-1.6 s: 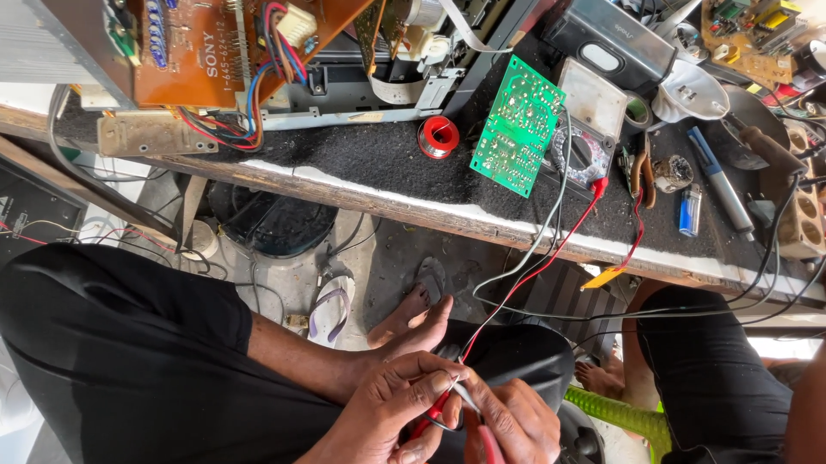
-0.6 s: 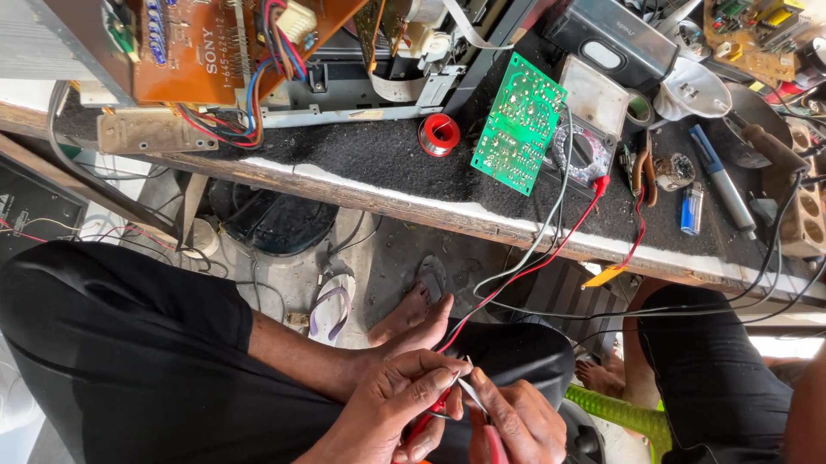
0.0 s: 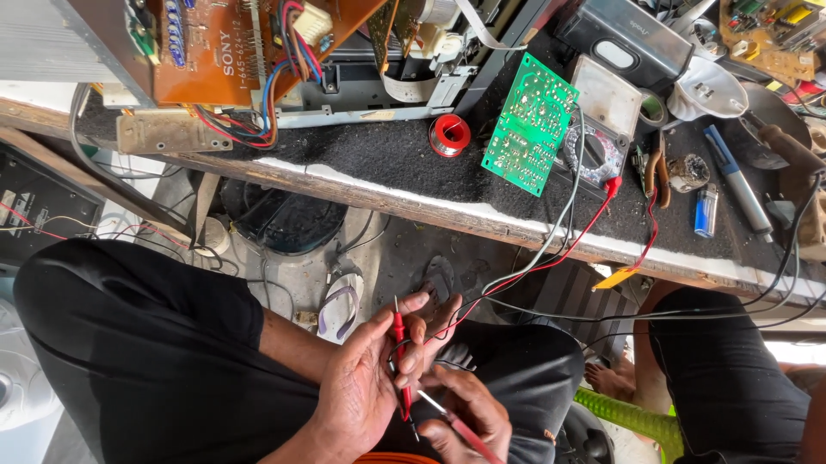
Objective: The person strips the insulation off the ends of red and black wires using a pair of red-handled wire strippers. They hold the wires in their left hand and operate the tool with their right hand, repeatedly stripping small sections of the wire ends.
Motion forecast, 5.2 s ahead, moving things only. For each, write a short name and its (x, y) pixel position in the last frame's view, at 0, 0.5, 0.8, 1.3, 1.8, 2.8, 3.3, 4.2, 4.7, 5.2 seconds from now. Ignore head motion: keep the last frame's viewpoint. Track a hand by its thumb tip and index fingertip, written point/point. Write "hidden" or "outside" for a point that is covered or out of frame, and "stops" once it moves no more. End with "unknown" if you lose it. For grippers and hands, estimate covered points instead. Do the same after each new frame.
red-handled scissors: (453, 419) (462, 378) (531, 330) (547, 330) (547, 326) (543, 328) (543, 328) (542, 327) (542, 327) (561, 330)
red and black multimeter probe leads: (401, 361) (423, 335) (505, 292) (512, 304) (512, 301) (509, 301) (509, 300) (509, 300) (508, 300) (530, 304)
left hand: (389, 314)/(425, 302) (388, 311)/(414, 281) (404, 329)/(410, 302) (397, 380)/(389, 339) (386, 390)/(392, 346) (364, 396)/(391, 385) (373, 390)/(387, 387) (370, 397)/(389, 390) (371, 398)/(388, 394) (354, 396)/(385, 372)
right hand: (423, 432)/(438, 369) (430, 374)/(428, 367) (503, 322)/(507, 316) (526, 321)/(521, 311) (527, 320)/(524, 311) (523, 320)/(520, 310) (524, 320)/(521, 310) (523, 320)/(520, 311) (523, 320)/(520, 311) (541, 325)/(539, 315)

